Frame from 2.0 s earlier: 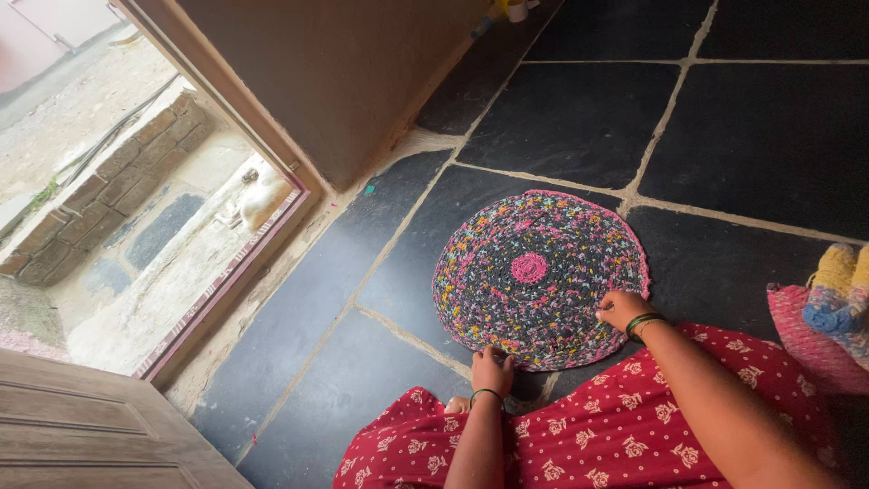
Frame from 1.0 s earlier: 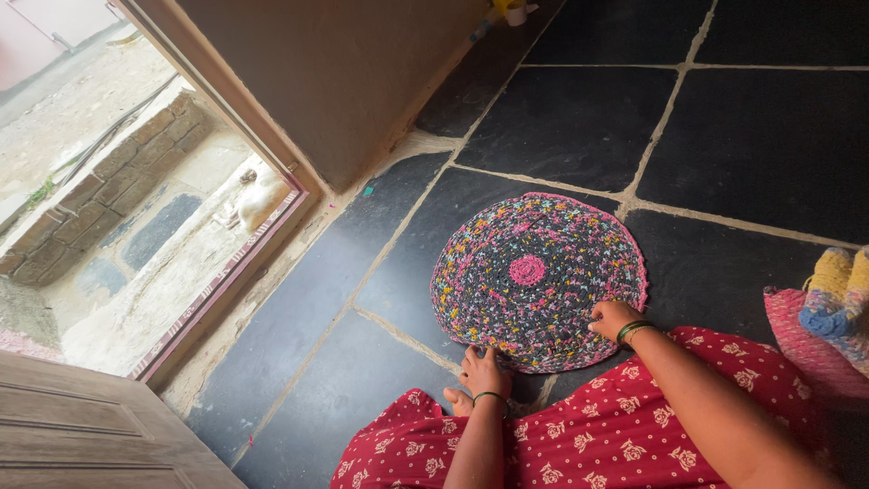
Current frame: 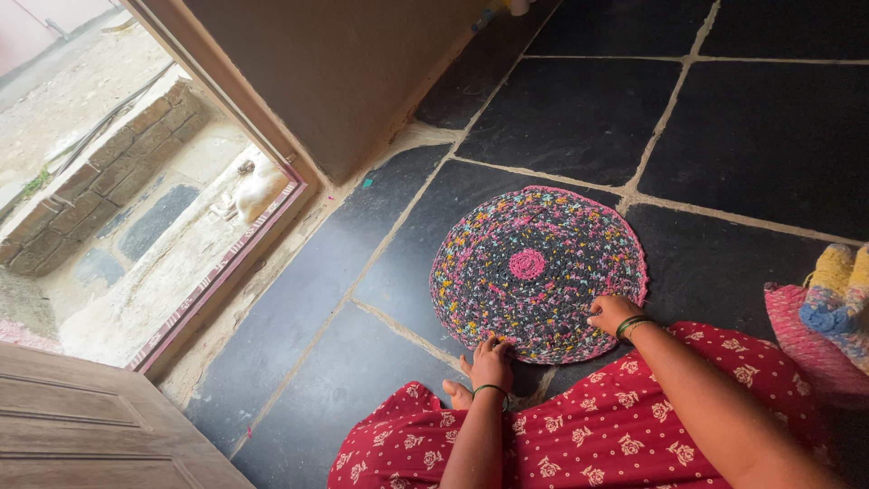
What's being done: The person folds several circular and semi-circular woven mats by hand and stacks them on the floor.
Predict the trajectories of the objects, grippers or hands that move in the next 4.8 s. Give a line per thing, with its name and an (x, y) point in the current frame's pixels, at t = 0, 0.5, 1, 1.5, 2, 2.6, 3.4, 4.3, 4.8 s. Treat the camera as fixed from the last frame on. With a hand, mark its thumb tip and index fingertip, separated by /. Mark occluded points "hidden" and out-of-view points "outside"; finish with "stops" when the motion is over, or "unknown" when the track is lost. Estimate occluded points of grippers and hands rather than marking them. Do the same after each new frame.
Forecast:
dark multicolored woven mat with pink center: (536, 274) (534, 274) (535, 275) (530, 272) (513, 274) (464, 222) (507, 253) (515, 289) (520, 298)
left hand: (504, 358)/(507, 346) (505, 356)/(510, 348) (510, 359)/(516, 358) (514, 363)/(522, 366) (514, 343)/(499, 322) (413, 223)/(415, 212) (383, 230)/(386, 224) (466, 344)/(442, 342) (492, 356)/(486, 357)
right hand: (588, 321)/(592, 309) (587, 321)/(592, 310) (591, 313)/(598, 302) (621, 293)/(649, 278) (590, 252)/(589, 235) (547, 183)/(537, 184) (582, 170)/(578, 163) (606, 291)/(614, 282) (576, 263)/(585, 258)

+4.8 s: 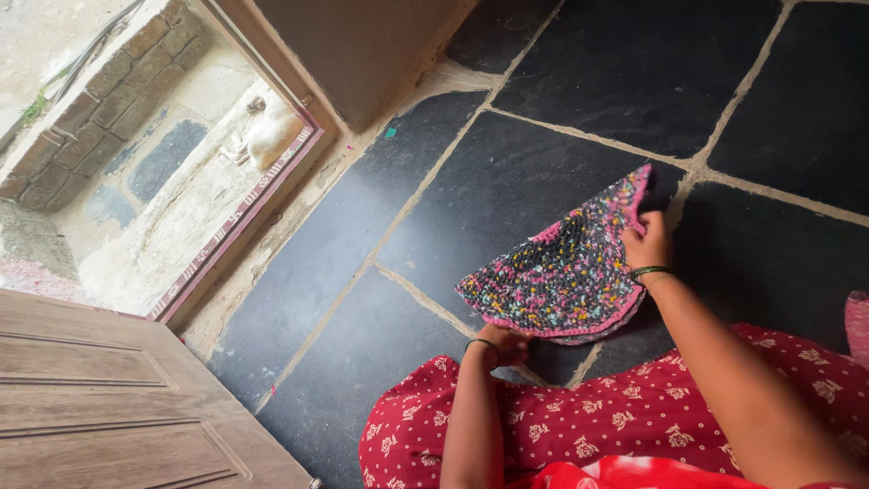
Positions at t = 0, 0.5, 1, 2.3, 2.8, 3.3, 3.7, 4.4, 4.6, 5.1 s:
dark multicolored woven mat with pink center: (563, 272) (537, 283) (534, 245) (837, 205) stops
yellow woven mat with blue center: outside outside outside (831, 148) (576, 279) (579, 291) (571, 240) (527, 303) (555, 276) (545, 254)
pink woven mat with center hole: (858, 326) (858, 326) (858, 326) (858, 326) (858, 326) (837, 297) outside stops
left hand: (516, 317)/(511, 317) (483, 287)/(481, 290) (474, 291)/(460, 295) (523, 264)/(520, 265) (519, 285)/(519, 290) (524, 292)/(521, 284) (517, 257)/(512, 243) (494, 326)/(490, 322) (479, 273)/(474, 280) (478, 309)/(460, 298)
right hand: (621, 224)/(631, 218) (532, 339)/(517, 318) (577, 252)/(555, 234) (849, 233)/(854, 208) (550, 337)/(545, 325) (690, 282)/(726, 271) (647, 243)/(633, 228) (570, 291)/(597, 278) (621, 248)/(638, 240) (627, 252)/(646, 247)

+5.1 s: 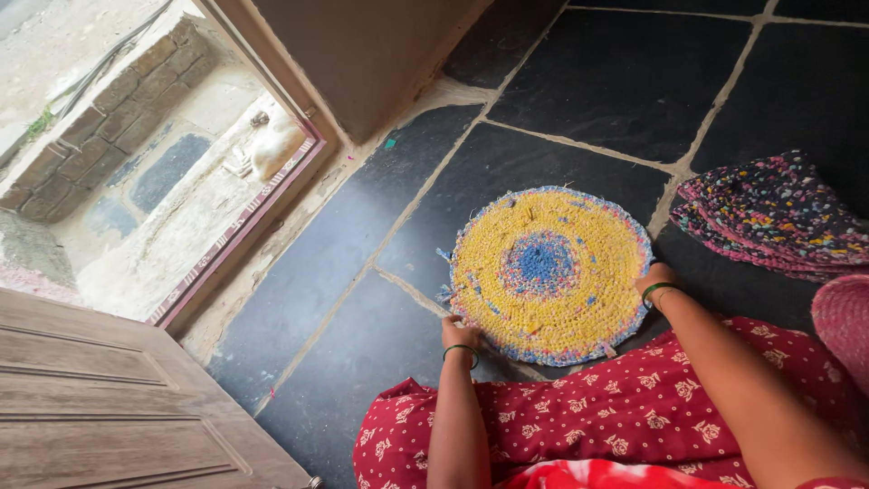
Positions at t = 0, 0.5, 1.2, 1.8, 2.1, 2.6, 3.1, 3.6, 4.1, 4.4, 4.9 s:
yellow woven mat with blue center: (547, 273) (557, 259) (538, 262) (576, 248) (588, 260) (594, 254) (544, 263) (552, 277) (554, 282) (552, 276) (546, 271)
left hand: (481, 326)/(463, 314) (499, 329)/(489, 331) (506, 311)/(486, 303) (450, 242)/(436, 221) (534, 319)/(507, 255) (462, 287)/(456, 268) (469, 277)/(472, 274) (502, 315)/(473, 289) (493, 293)/(484, 302) (501, 292)/(493, 298) (496, 300)/(472, 301)
right hand: (628, 273)/(647, 269) (653, 246)/(685, 224) (590, 232)/(599, 218) (580, 181)/(578, 171) (572, 166)/(567, 157) (650, 124)/(640, 112) (637, 219)/(631, 214) (615, 270)/(642, 252) (610, 273)/(624, 276) stops

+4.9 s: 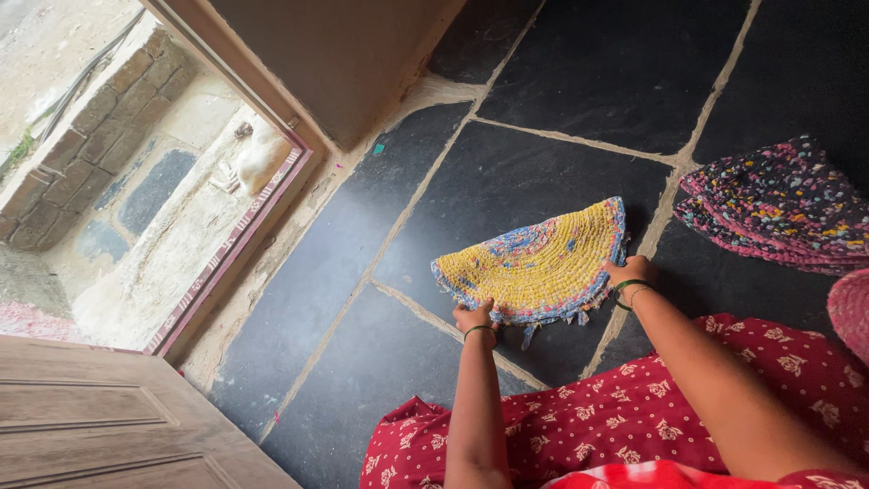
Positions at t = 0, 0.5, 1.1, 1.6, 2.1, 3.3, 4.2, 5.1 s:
yellow woven mat with blue center: (538, 266) (572, 288) (547, 296) (588, 241) (787, 197) (761, 206) stops
pink woven mat with center hole: (850, 312) (850, 312) (850, 312) (850, 312) (850, 312) (509, 217) (545, 284) (542, 277)
left hand: (489, 302)/(465, 304) (480, 309)/(478, 315) (497, 320)/(495, 318) (499, 320)/(501, 316) (499, 324)/(497, 319) (465, 318)/(465, 319) (512, 336)/(505, 345) (493, 305)/(487, 305)
right hand: (598, 260)/(615, 268) (636, 261)/(640, 247) (542, 330)/(525, 315) (612, 245)/(616, 222) (761, 260)/(759, 229) (617, 154)/(603, 169) (613, 272)/(598, 270) (502, 285)/(497, 267)

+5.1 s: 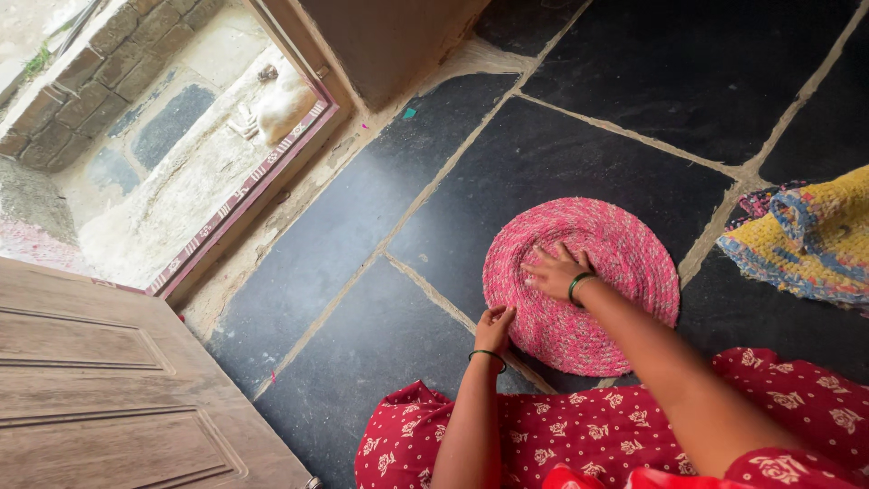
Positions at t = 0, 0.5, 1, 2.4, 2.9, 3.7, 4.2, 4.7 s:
pink woven mat with center hole: (581, 283) (581, 288) (578, 275) (590, 324) (586, 336) (571, 333) (597, 333) (576, 319)
left hand: (515, 302)/(507, 300) (506, 317)/(481, 304) (532, 260)/(526, 249) (530, 343)/(503, 316) (547, 335)/(537, 309) (535, 377)/(559, 327) (562, 338)/(557, 313) (539, 306)/(552, 321)
right hand: (529, 282)/(525, 262) (660, 292)/(673, 275) (656, 297)/(669, 283) (632, 308)/(651, 318) (603, 279)/(604, 269) (617, 405)/(580, 380) (607, 280)/(598, 265) (580, 347)/(558, 309)

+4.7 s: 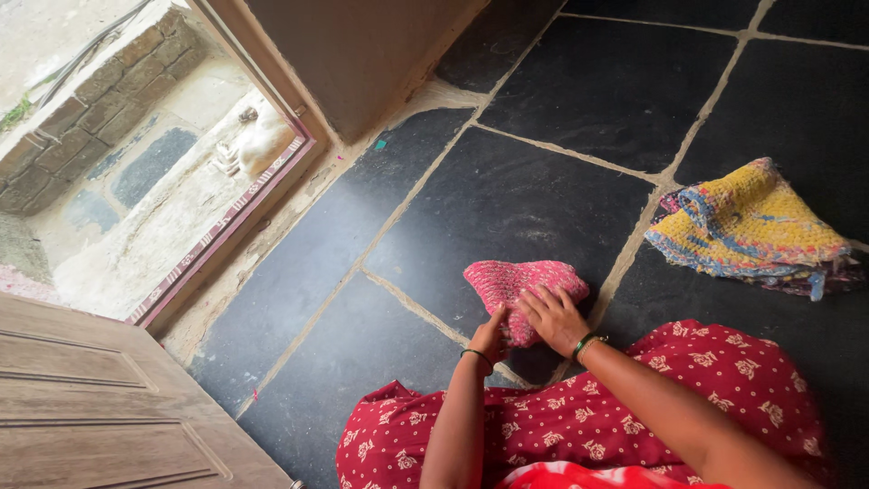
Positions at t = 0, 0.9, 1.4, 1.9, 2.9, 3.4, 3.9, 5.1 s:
yellow woven mat with blue center: (747, 224) (747, 224) (748, 217) (698, 237) (528, 287) (514, 290) (547, 247) (537, 265)
pink woven mat with center hole: (524, 292) outside outside outside outside outside outside hidden
left hand: (502, 299)/(516, 315) (504, 315)/(504, 321) (498, 316)/(498, 324) (498, 333)/(498, 338) (496, 333)/(500, 341) (487, 336)/(462, 338) (507, 302)/(464, 299) (474, 280)/(411, 268)
right hand: (539, 333)/(517, 300) (828, 295)/(836, 291) (773, 242)/(771, 235) (695, 165)/(689, 153) (592, 312)/(596, 289) (572, 331)/(574, 335) (626, 247)/(644, 222) (532, 212)/(524, 200)

